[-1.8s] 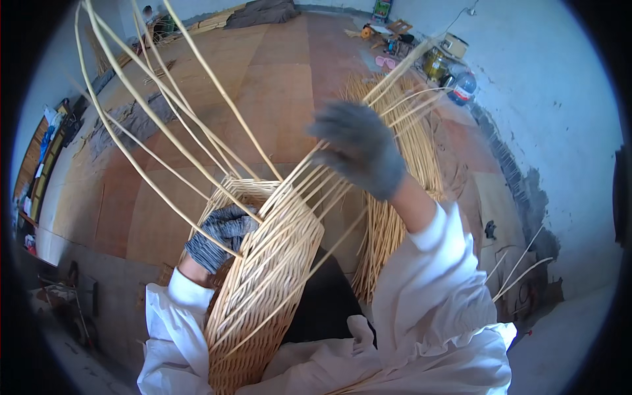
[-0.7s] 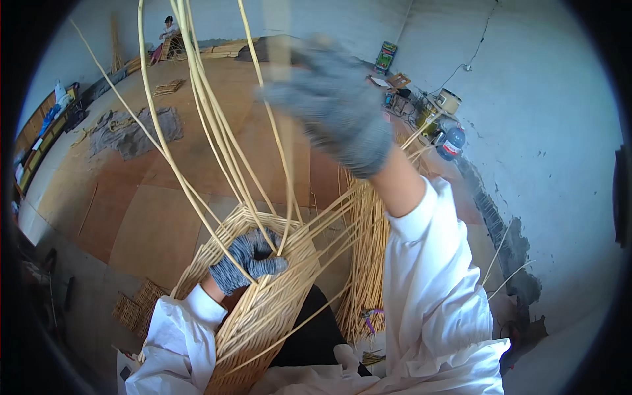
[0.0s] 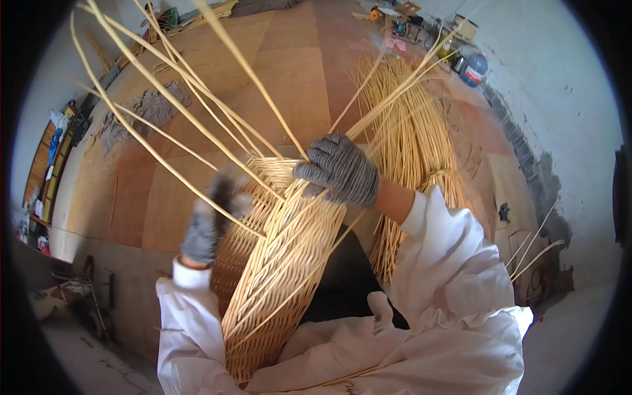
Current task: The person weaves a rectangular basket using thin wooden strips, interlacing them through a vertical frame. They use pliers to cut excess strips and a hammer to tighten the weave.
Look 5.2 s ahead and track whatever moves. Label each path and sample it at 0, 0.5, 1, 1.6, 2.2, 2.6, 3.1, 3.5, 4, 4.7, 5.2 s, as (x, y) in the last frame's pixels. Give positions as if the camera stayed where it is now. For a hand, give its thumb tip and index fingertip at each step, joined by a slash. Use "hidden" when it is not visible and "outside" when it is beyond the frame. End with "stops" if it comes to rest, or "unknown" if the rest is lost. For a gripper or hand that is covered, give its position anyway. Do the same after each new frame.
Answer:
rectangular wicker basket: (272, 257) (286, 256) (279, 254) (289, 241) (294, 233) (293, 236) (276, 199) (381, 179) (367, 186) (364, 193) (358, 196)
left hand: (215, 198)/(234, 170) (300, 225)/(304, 215) (272, 71)/(271, 45) (321, 182)/(323, 159) (313, 169)/(322, 163) (314, 179)/(317, 157) (279, 337)/(270, 298) (316, 329)/(325, 303) (234, 248)/(221, 212) (232, 215)/(225, 209) (255, 226)/(248, 218)
right hand: (309, 197)/(297, 169) (319, 179)/(306, 161) (323, 205)/(319, 181) (325, 149)/(338, 148) (366, 177)/(361, 171) (302, 197)/(272, 146) (368, 169)/(391, 156) (417, 181)/(440, 178) (435, 224)/(460, 214) (453, 178)/(476, 159) (437, 215)/(457, 194)

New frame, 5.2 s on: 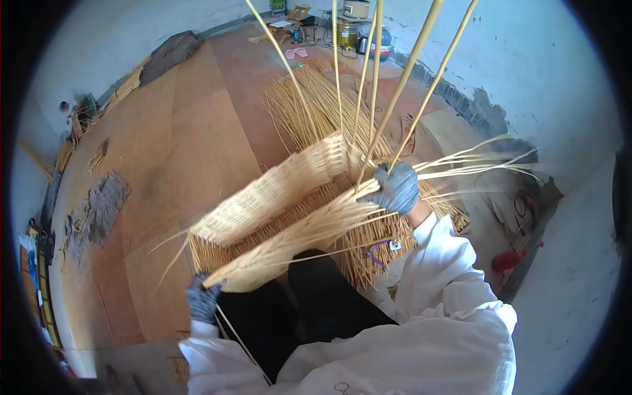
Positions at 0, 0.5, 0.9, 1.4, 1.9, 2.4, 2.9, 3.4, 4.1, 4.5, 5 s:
rectangular wicker basket: (286, 217) (270, 235) (277, 245) (259, 226) (248, 255) (214, 243) (236, 244) (242, 236) (245, 239) (238, 245) (244, 246)
left hand: (221, 281)/(212, 277) (164, 252)/(170, 253) (178, 246)/(184, 249) (160, 289)/(153, 283) (300, 270)/(263, 264) (300, 211)/(293, 188) (299, 233)/(293, 217) (250, 217)/(263, 190) (283, 227)/(280, 215) (268, 221)/(262, 210) (272, 215)/(265, 206)
right hand: (363, 200)/(372, 172) (318, 141)/(331, 132) (328, 157)/(342, 149) (325, 155)/(345, 126) (324, 232)/(340, 209) (307, 219)/(291, 192) (311, 209)/(316, 205) (310, 210)/(302, 204) (304, 207)/(293, 209) (305, 201)/(293, 189) (334, 206)/(325, 195)

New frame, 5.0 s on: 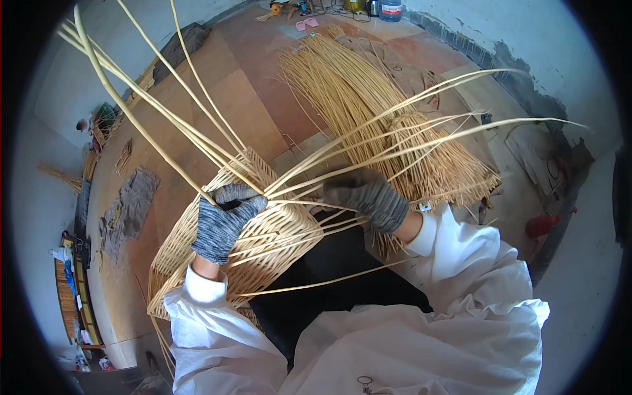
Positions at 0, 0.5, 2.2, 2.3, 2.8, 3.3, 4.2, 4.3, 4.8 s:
rectangular wicker basket: (235, 242) (211, 246) (210, 250) (208, 252) (206, 246) (225, 242) (227, 243) (213, 235) (204, 251)
left hand: (263, 207)/(256, 197) (273, 204)/(265, 195) (309, 217)/(297, 212) (309, 217)/(296, 212) (286, 222)/(264, 170) (252, 211)/(238, 208) (272, 182)/(262, 159) (278, 210)/(255, 174) (282, 213)/(258, 200)
right hand: (329, 193)/(321, 179) (312, 205)/(284, 201) (198, 65)/(190, 67) (234, 99)/(237, 96) (314, 218)/(291, 189) (283, 187)/(276, 159) (269, 204)/(268, 174) (272, 205)/(266, 180) (287, 214)/(281, 202)

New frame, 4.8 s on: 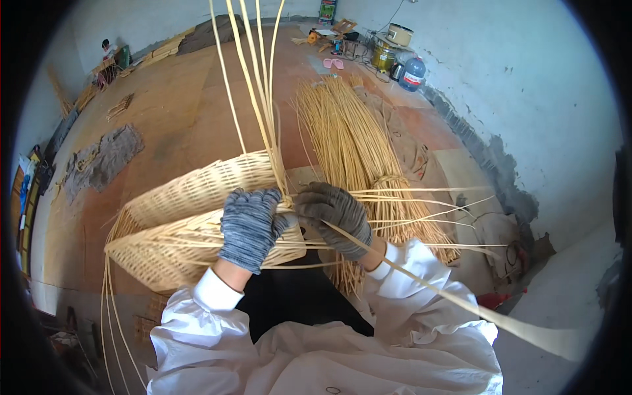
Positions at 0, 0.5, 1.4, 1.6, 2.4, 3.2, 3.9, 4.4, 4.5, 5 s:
rectangular wicker basket: (205, 222) (205, 219) (212, 201) (217, 201) (221, 201) (198, 219) (204, 202) (202, 200) (202, 200) (208, 203)
left hand: (290, 216)/(274, 196) (292, 269)/(276, 241) (283, 264)/(268, 238) (279, 264)/(265, 237) (268, 251)/(262, 209) (268, 245)/(260, 210) (255, 228)/(235, 238) (239, 214)/(228, 234) unknown
right hand: (303, 216)/(304, 203) (289, 233)/(298, 217) (283, 213)/(280, 201) (278, 205)/(287, 196) (317, 192)/(313, 186) (253, 171)/(253, 165) (310, 140)/(301, 127) (214, 68)/(229, 10) (269, 50)/(268, 15) (260, 211)/(249, 194)

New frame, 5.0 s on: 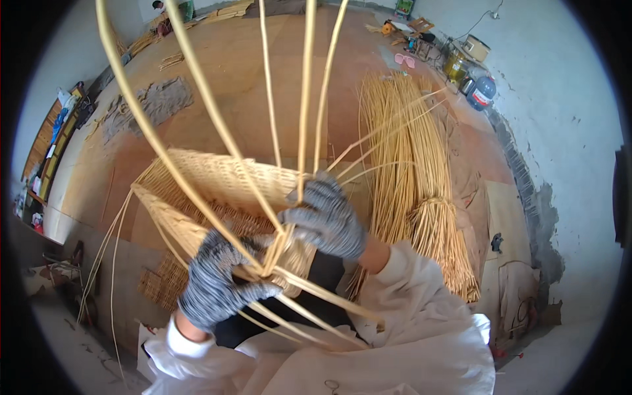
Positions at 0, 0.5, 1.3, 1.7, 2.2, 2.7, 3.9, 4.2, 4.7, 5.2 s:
rectangular wicker basket: (232, 217) (235, 234) (220, 261) (229, 246) (258, 244) (262, 237) (245, 256) (244, 252) (254, 239) (241, 243)
left hand: (275, 279)/(254, 267) (332, 297)/(318, 274) (256, 317)/(251, 304) (254, 297)/(258, 278) (271, 265)/(277, 253) (285, 249)/(284, 245) (262, 350)/(296, 294) (251, 349)/(288, 293) (279, 243)/(284, 230) (284, 254)/(291, 237)
right hand: (293, 234)/(283, 213) (360, 266)/(345, 249) (421, 189)/(365, 104) (292, 284)/(276, 258) (333, 206)/(332, 195) (336, 232)/(333, 215) (338, 348)/(333, 339) (325, 280)/(323, 252) (312, 252)/(302, 213) (309, 260)/(314, 232)

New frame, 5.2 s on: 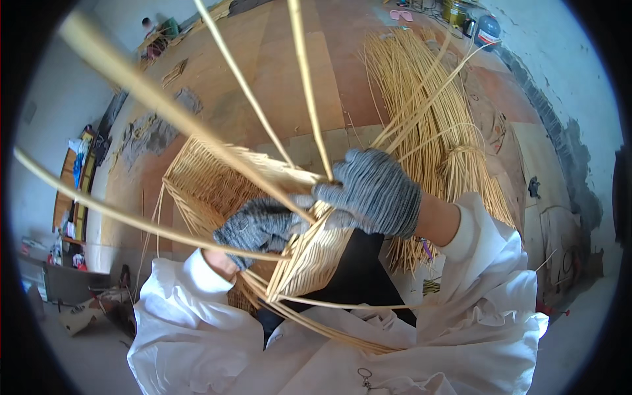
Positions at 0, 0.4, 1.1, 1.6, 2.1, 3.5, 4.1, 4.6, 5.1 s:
rectangular wicker basket: (257, 217) (258, 218) (271, 199) (266, 209) (294, 235) (289, 227) (292, 223) (285, 211) (296, 183)
left hand: (300, 221)/(309, 204) (313, 236)/(313, 209) (321, 200)/(296, 198) (242, 233)/(265, 205) (255, 212)/(265, 174) (310, 219)/(320, 200) (313, 190)/(315, 186) (322, 209)/(323, 188) (355, 337)/(353, 317)
right hand: (328, 223)/(328, 193) (326, 211)/(333, 190) (290, 89)/(268, 29) (315, 228)/(310, 184) (290, 227)/(307, 178) (333, 181)/(348, 178) (360, 203)/(368, 193) (337, 210)/(312, 135) (335, 171)/(343, 141)

